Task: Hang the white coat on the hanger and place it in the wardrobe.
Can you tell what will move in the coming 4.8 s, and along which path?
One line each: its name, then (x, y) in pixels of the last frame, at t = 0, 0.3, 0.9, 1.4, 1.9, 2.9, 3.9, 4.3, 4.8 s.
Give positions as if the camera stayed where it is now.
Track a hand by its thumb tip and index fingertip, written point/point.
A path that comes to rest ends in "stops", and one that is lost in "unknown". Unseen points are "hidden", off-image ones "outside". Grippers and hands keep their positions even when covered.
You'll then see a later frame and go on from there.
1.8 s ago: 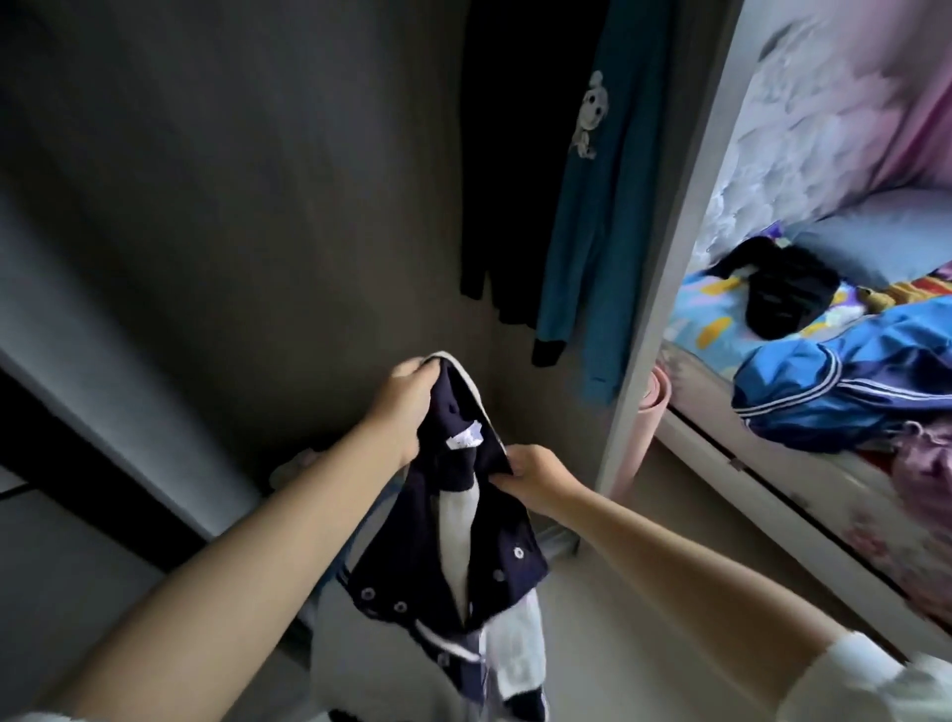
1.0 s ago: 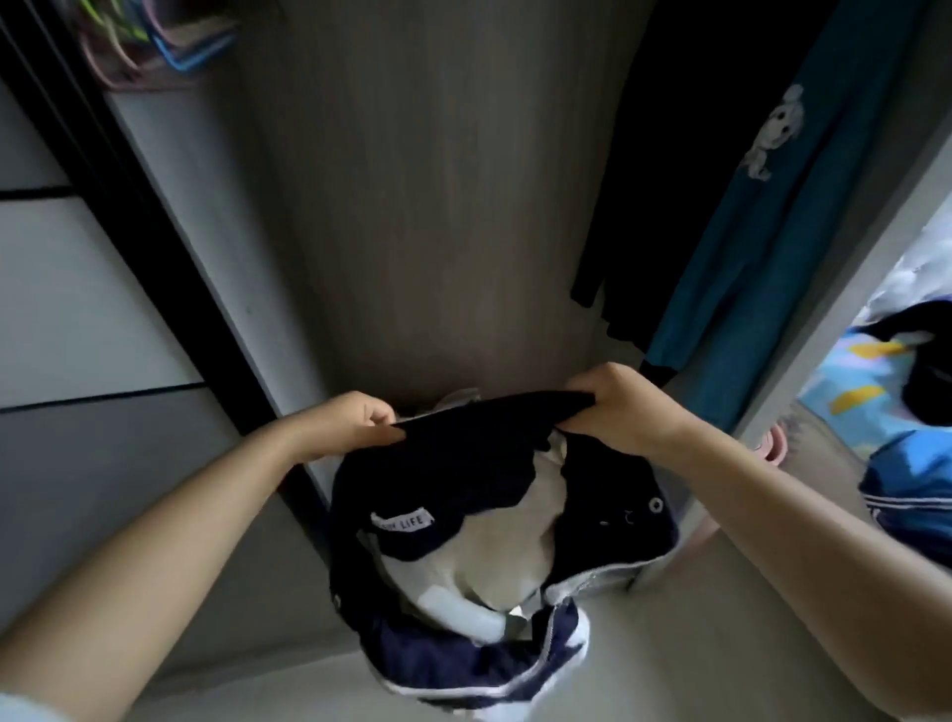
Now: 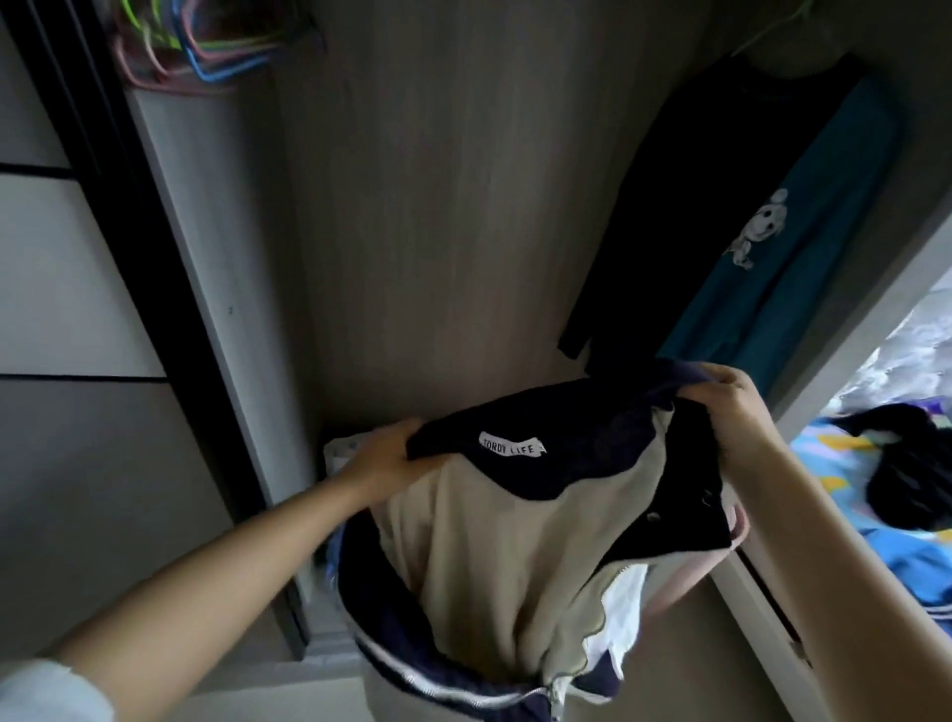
white coat with navy collar: (528, 551) (464, 542) (154, 274) (90, 206) (139, 263) (460, 523) (468, 672) outside outside
pink hanger: hidden outside outside outside outside (625, 410) outside outside outside
left hand: (460, 453)/(443, 448) (357, 450)/(349, 423) outside (44, 3)/outside (50, 20)/outside (410, 313)/(411, 307) (491, 401)/(475, 370) (586, 493)/(589, 496) outside/(776, 639)
right hand: (663, 393)/(647, 395) (573, 426)/(552, 417) (247, 74)/(241, 89) outside outside (667, 380)/(652, 394) (779, 651)/(784, 720) (684, 661)/(665, 669) outside

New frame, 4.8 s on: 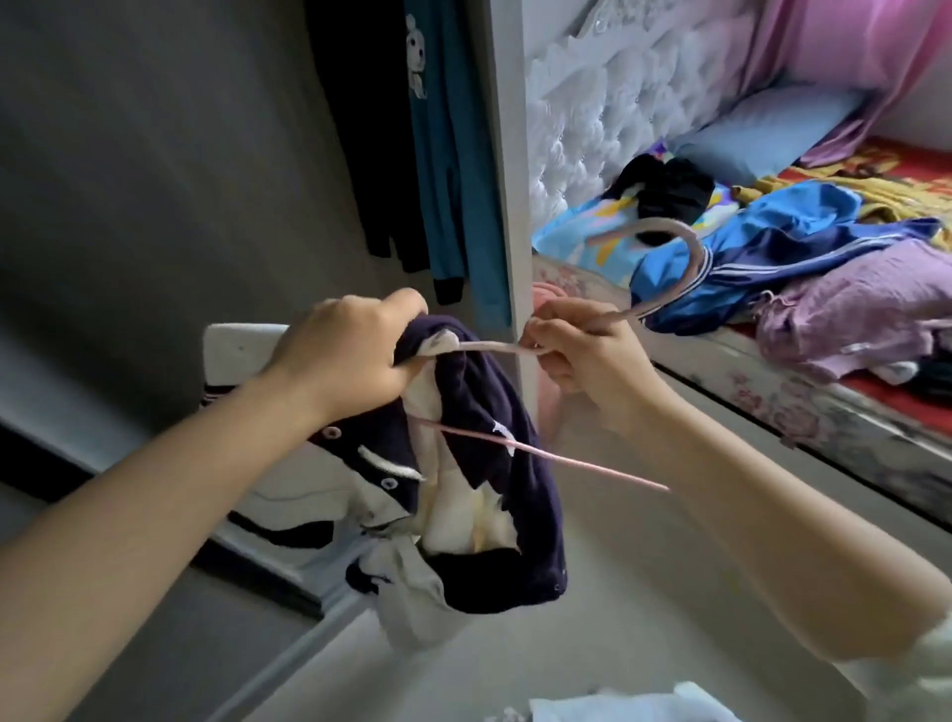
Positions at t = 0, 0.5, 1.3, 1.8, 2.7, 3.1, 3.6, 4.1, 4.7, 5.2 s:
white coat with navy collar: (409, 476) (421, 520) (340, 578) (415, 555) (397, 441) (445, 375) (491, 337) (441, 264) (340, 184) (316, 76)
pink hanger: (535, 395) (484, 359) (302, 478) (305, 471) (383, 305) (320, 246) (360, 158) (344, 52) (237, 12) outside
left hand: (454, 348)/(429, 300) (388, 360)/(367, 355) (218, 472)/(150, 519) (190, 451)/(139, 468) (261, 305)/(243, 270) (84, 201)/(114, 169) (353, 272)/(327, 220) (281, 25)/(252, 52) (190, 17)/(171, 44) outside
right hand: (524, 322)/(535, 337) (537, 475)/(546, 416) (512, 450)/(510, 450) (496, 410)/(503, 400) (459, 287)/(497, 296) (413, 201)/(431, 171) (476, 127)/(522, 105) (486, 106)/(476, 35) outside outside

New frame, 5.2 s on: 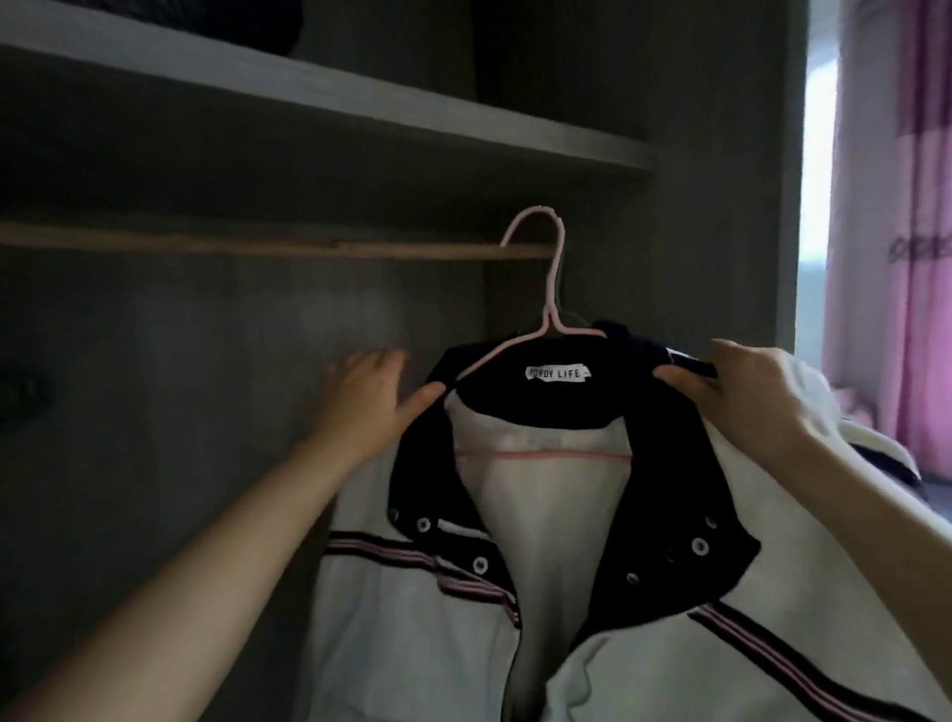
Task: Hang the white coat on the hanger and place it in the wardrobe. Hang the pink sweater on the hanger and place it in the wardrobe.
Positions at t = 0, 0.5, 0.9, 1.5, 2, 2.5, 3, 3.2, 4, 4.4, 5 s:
white coat with navy collar: (558, 566) (562, 424) (546, 450) (581, 515) (701, 597) stops
pink hanger: (547, 372) (530, 297) (507, 322) (518, 312) hidden hidden hidden hidden hidden hidden hidden
left hand: (452, 381)/(399, 360) (408, 289)/(398, 226) (405, 303)/(399, 228) (484, 363)/(484, 353) outside outside outside outside outside outside outside
right hand: (655, 356)/(713, 386) (586, 286)/(615, 292) (562, 331)/(582, 345) (576, 359)/(591, 354) outside unknown

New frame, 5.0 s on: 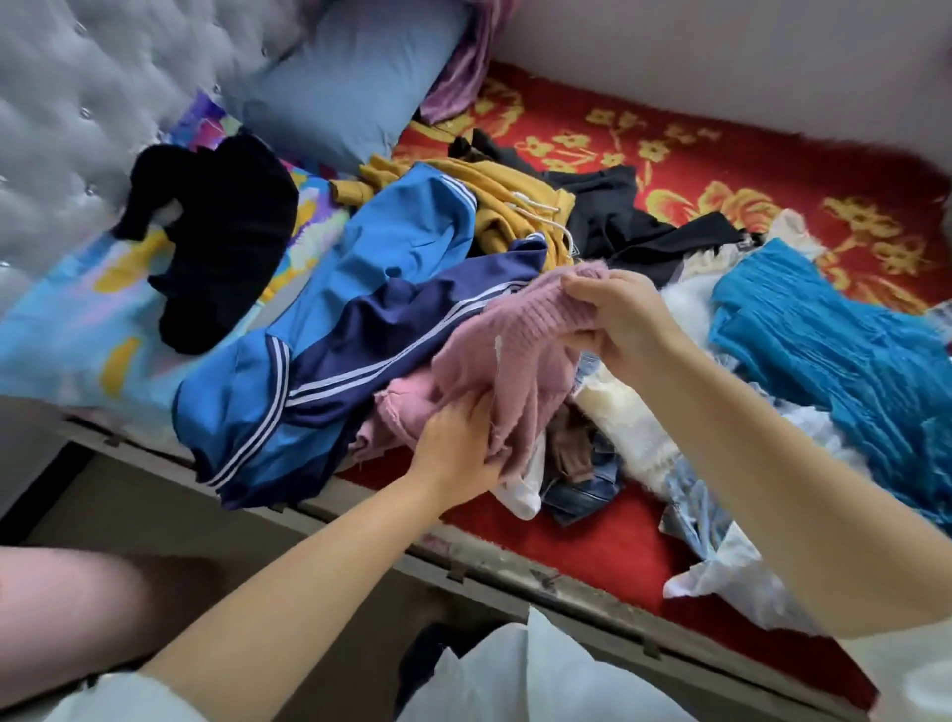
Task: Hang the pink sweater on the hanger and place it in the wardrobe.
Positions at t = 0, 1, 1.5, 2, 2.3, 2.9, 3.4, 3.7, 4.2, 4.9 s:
pink knit sweater: (498, 365) (452, 370) (277, 313) outside outside hidden hidden hidden hidden hidden
left hand: (513, 443)/(495, 398) (314, 335)/(294, 292) unknown
right hand: (558, 278)/(552, 282) (608, 271)/(579, 271) outside outside unknown

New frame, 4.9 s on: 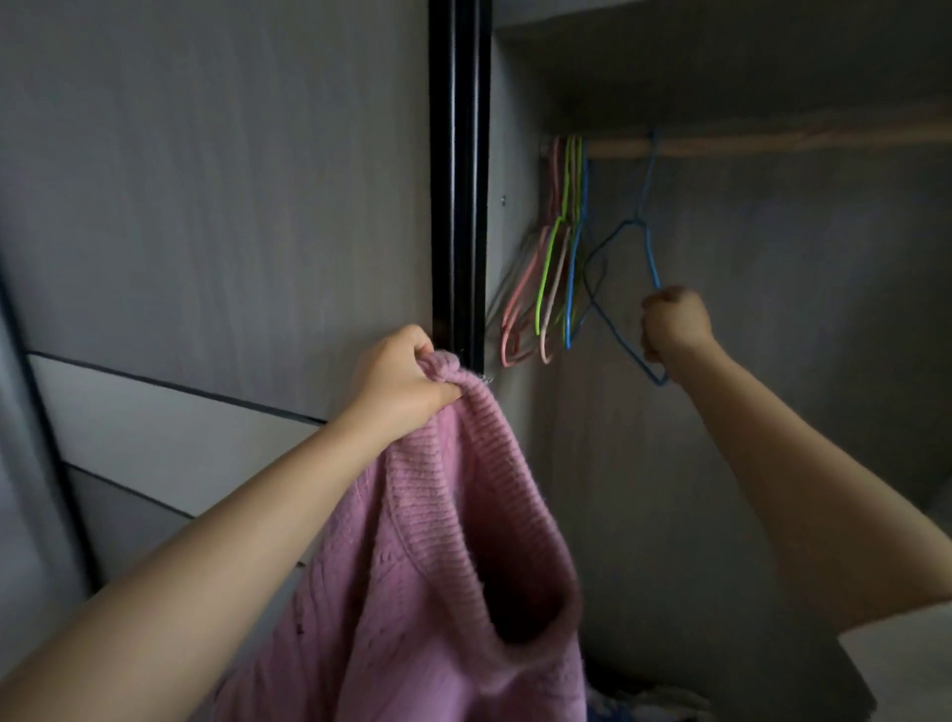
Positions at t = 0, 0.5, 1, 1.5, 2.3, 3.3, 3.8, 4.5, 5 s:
pink knit sweater: (439, 573) (498, 642) (518, 672) (544, 668) outside hidden hidden hidden hidden
blue hanger: (632, 283) (706, 275) (709, 274) (833, 265) hidden hidden hidden hidden hidden
left hand: (456, 387)/(433, 369) (463, 419)/(456, 410) (476, 441)/(469, 432) (532, 443)/(535, 431) outside unknown
right hand: (654, 310)/(639, 314) (753, 297)/(737, 308) (772, 319)/(764, 308) (922, 315)/(904, 324) unknown

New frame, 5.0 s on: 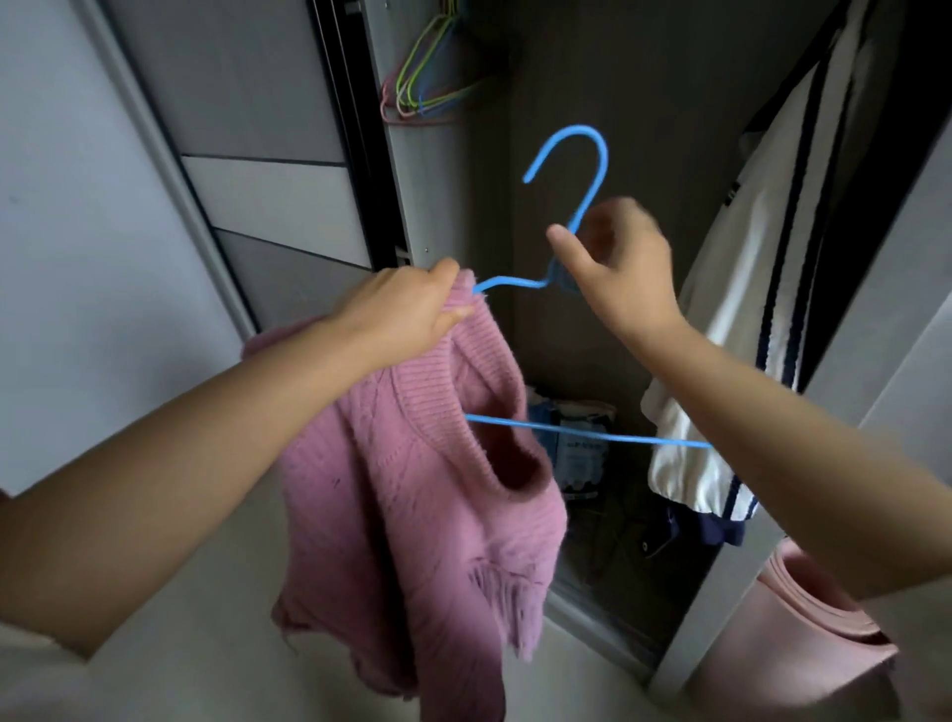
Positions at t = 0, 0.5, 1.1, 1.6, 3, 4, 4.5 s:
pink knit sweater: (416, 499) (460, 455) (505, 443) (454, 421) (472, 388) (499, 435) (516, 429)
blue hanger: (550, 350) (542, 258) (492, 240) (570, 332) (425, 245) (418, 297) (399, 301)
left hand: (472, 296)/(445, 270) (472, 239)/(440, 223) (416, 262)/(411, 284) (534, 287)/(504, 282) (335, 232)/(370, 237) (368, 242)/(359, 233) (376, 254)/(381, 248)
right hand: (561, 219)/(582, 236) (593, 418)/(593, 401) (622, 265)/(636, 239) (551, 237)/(596, 286) (679, 175)/(702, 161) (637, 263)/(660, 282) (628, 271)/(667, 320)

